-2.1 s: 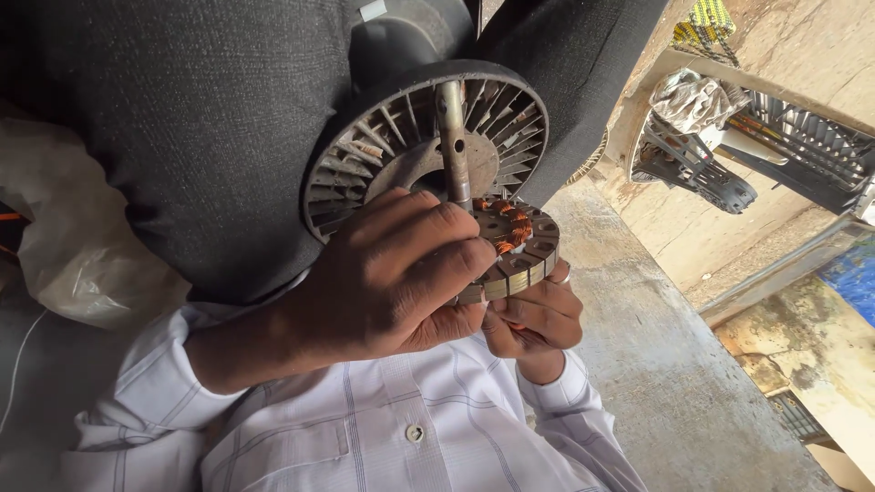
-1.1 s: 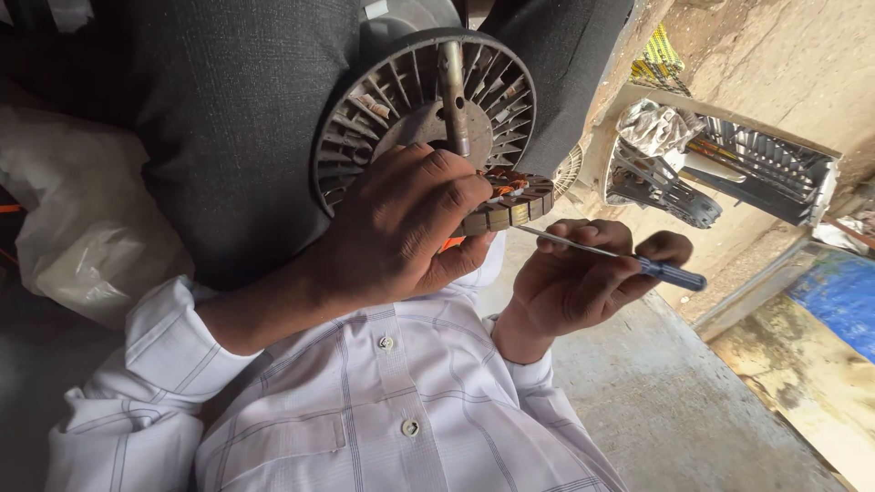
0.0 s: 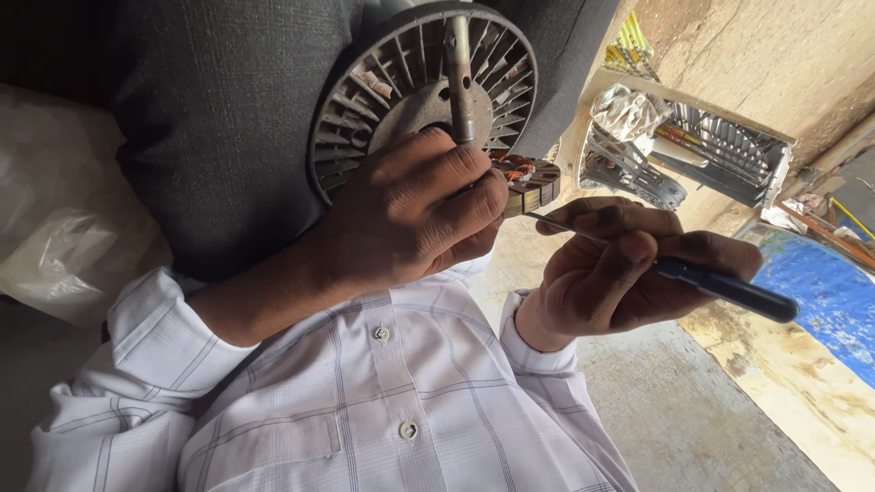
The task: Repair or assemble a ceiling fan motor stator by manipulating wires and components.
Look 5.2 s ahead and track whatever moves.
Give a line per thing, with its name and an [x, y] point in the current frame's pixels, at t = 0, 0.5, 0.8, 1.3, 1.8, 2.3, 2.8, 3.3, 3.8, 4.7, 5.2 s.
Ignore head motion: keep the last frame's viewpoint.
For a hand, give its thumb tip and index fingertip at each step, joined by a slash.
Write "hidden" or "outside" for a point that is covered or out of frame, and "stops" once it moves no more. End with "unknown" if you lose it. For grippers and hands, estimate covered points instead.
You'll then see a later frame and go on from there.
copper-wound fan stator with shaft: [500, 180] [493, 201] [499, 194] [514, 187] [511, 187] [514, 190] [504, 197] [500, 170] [512, 166] [491, 160] [491, 160]
blue-handled screwdriver: [677, 269] [736, 191] [732, 139] [836, 236] [752, 190] [716, 99] [688, 235] [531, 127] stops
left hand: [499, 223]/[497, 190] [499, 228]/[489, 191] [516, 224]/[492, 171] [529, 202]/[488, 173] [522, 215]/[485, 175] [531, 216]/[501, 174] [524, 237]/[537, 187] [547, 241]/[566, 198] [532, 217]/[568, 168] [461, 223]/[459, 173] [393, 239]/[381, 235]
right hand: [655, 240]/[689, 238] [738, 203]/[757, 156] [732, 166]/[716, 139] [691, 212]/[666, 209] [742, 215]/[760, 185] [711, 101]/[712, 84] [658, 235]/[685, 216] [536, 178]/[551, 150] [534, 209]/[557, 208] [508, 237]/[520, 228] [394, 234]/[401, 220]

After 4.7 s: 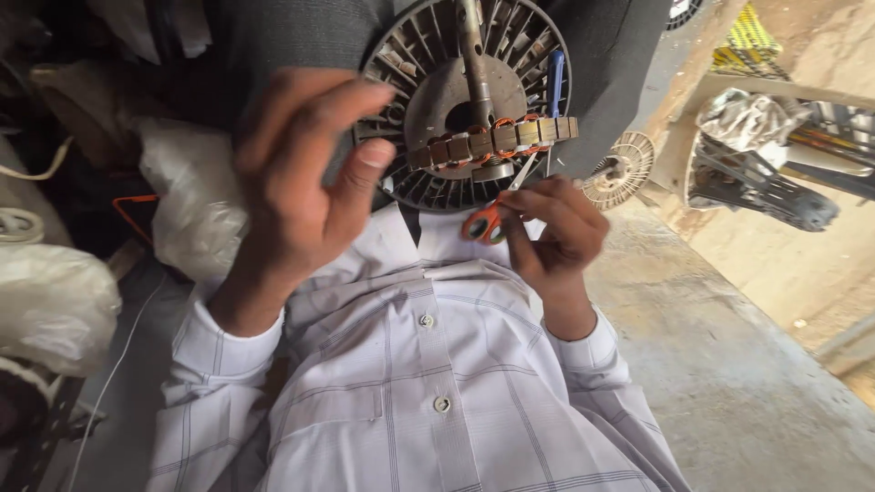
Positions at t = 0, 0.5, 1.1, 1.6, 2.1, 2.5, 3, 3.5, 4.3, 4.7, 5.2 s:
copper-wound fan stator with shaft: [489, 139] [489, 139] [489, 139] [482, 155] [483, 168] [481, 169] [485, 160] [489, 157] [484, 184] [503, 179] [513, 171]
small white insulation piece: hidden hidden [451, 250] [499, 179] [490, 178] [482, 180] [473, 170] hidden hidden hidden hidden
left hand: [406, 157]/[391, 110] [389, 201]/[379, 197] [449, 242]/[442, 245] [483, 184]/[462, 144] [469, 179]/[463, 144] [465, 184]/[460, 160] [469, 175]/[459, 153] [468, 180]/[459, 150] [452, 191]/[456, 149] [479, 179]/[473, 131] [486, 164]/[473, 140]
right hand: [506, 204]/[512, 192] [410, 211]/[412, 197] [454, 257]/[467, 234] [504, 176]/[518, 176] [495, 181]/[500, 179] [495, 178]/[494, 175] [489, 169]/[482, 166] [480, 175]/[474, 162] [457, 180]/[504, 170] [491, 158]/[544, 178] [488, 150]/[533, 161]

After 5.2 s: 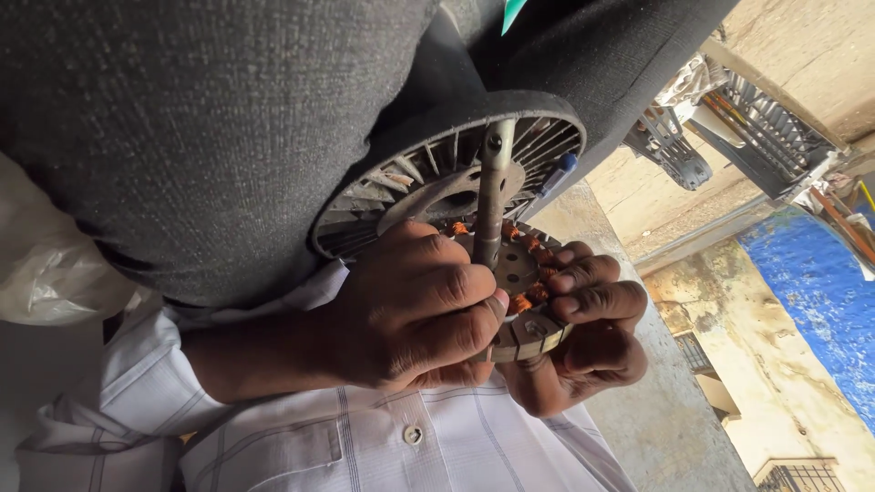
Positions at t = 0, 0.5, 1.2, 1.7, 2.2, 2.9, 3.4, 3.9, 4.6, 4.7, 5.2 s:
copper-wound fan stator with shaft: [506, 282] [506, 326] [525, 391] [522, 351] [487, 269] [512, 308] [545, 351] [494, 256] [491, 237] stops
blue-handled screwdriver: [550, 184] [550, 184] [550, 184] [550, 184] [550, 184] [565, 191] [653, 242] [560, 271] [557, 283] [553, 282] [502, 305]
left hand: [502, 356]/[492, 322] [486, 362]/[512, 345] [481, 405]/[509, 260] [463, 346]/[500, 344] [442, 279]/[449, 252] [476, 294]/[470, 277] [521, 322]/[535, 296] [442, 270]/[438, 235] [442, 253]/[437, 233] stops
right hand: [507, 338]/[550, 350] [499, 322]/[555, 326] [500, 357]/[525, 351] [566, 314]/[561, 292] [543, 272]/[559, 277] [565, 253]/[599, 249] [632, 277]/[668, 276] [572, 289]/[595, 280] [567, 299]/[588, 283] [562, 296]/[582, 280] [498, 306]/[529, 315]

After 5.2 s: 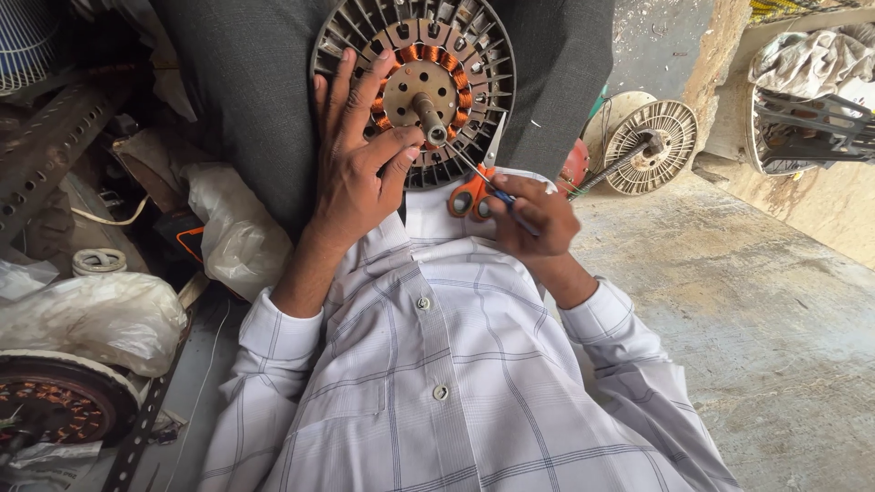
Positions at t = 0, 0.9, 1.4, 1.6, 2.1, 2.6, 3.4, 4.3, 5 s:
copper-wound fan stator with shaft: [417, 97] [422, 98] [423, 102] [425, 107] [425, 107] [425, 107] [428, 112] [435, 119] [435, 119]
blue-handled screwdriver: [495, 189] [572, 125] [543, 117] [527, 84] stops
left hand: [417, 147]/[419, 142] [439, 154]/[423, 130] [426, 135]/[417, 117] [439, 152]/[418, 130] [445, 157]/[428, 137] [415, 164]/[408, 153] [427, 163]/[429, 150] [419, 158]/[415, 149] [423, 186]/[416, 164]
right hand: [498, 197]/[529, 192] [577, 131]/[600, 144] [491, 127]/[506, 119] [467, 144]/[477, 122] [491, 146]/[500, 135] [474, 148]/[484, 135] [455, 79]/[463, 61] [536, 129]/[544, 125] [547, 201]/[564, 171]

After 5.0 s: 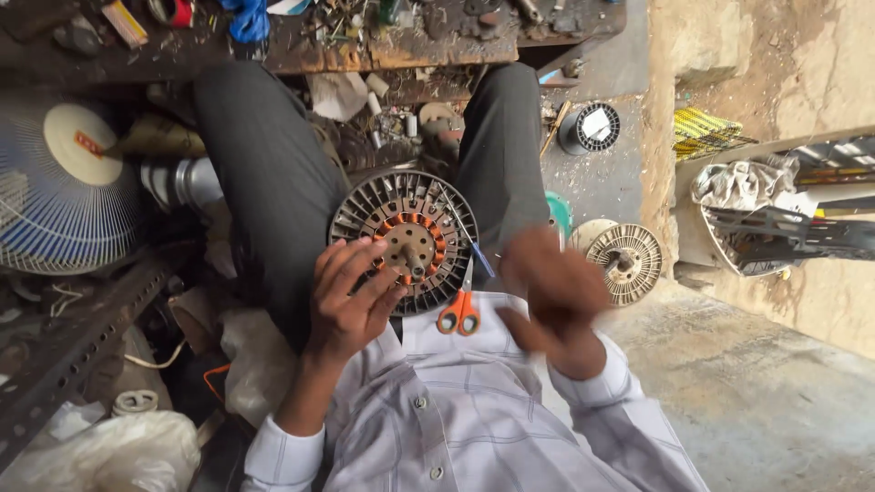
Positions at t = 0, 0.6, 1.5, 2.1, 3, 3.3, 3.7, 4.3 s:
left hand: [404, 282]/[397, 265] [285, 64]/[279, 38] [347, 20]/outside [356, 4]/outside [357, 36]/[347, 17] [373, 173]/[362, 166] [422, 309]/[417, 310] [420, 292]/[408, 293]
right hand: [486, 281]/[487, 256] [459, 92]/[476, 66] outside outside [417, 18]/[413, 2] [519, 100]/[541, 79] [440, 317]/[443, 312] [436, 301]/[435, 294]

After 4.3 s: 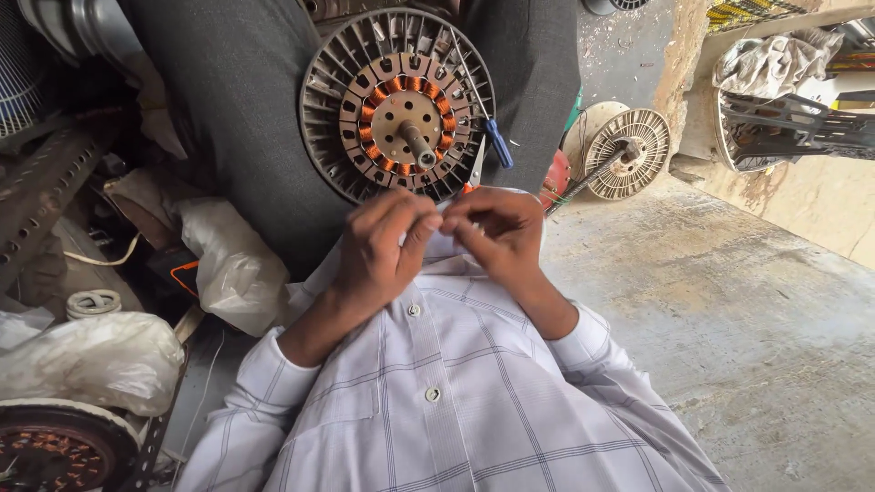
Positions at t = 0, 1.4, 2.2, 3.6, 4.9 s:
copper-wound fan stator with shaft: [406, 124] [407, 120] [403, 112] stops
left hand: [438, 212]/[423, 212] [412, 162]/[408, 150] [407, 157]/[403, 148] [404, 151]/[401, 137] [403, 149]/[401, 139]
right hand: [450, 221]/[449, 214] [422, 175]/[434, 157] [431, 162]/[433, 152] [426, 148]/[436, 140] [424, 160]/[428, 143]

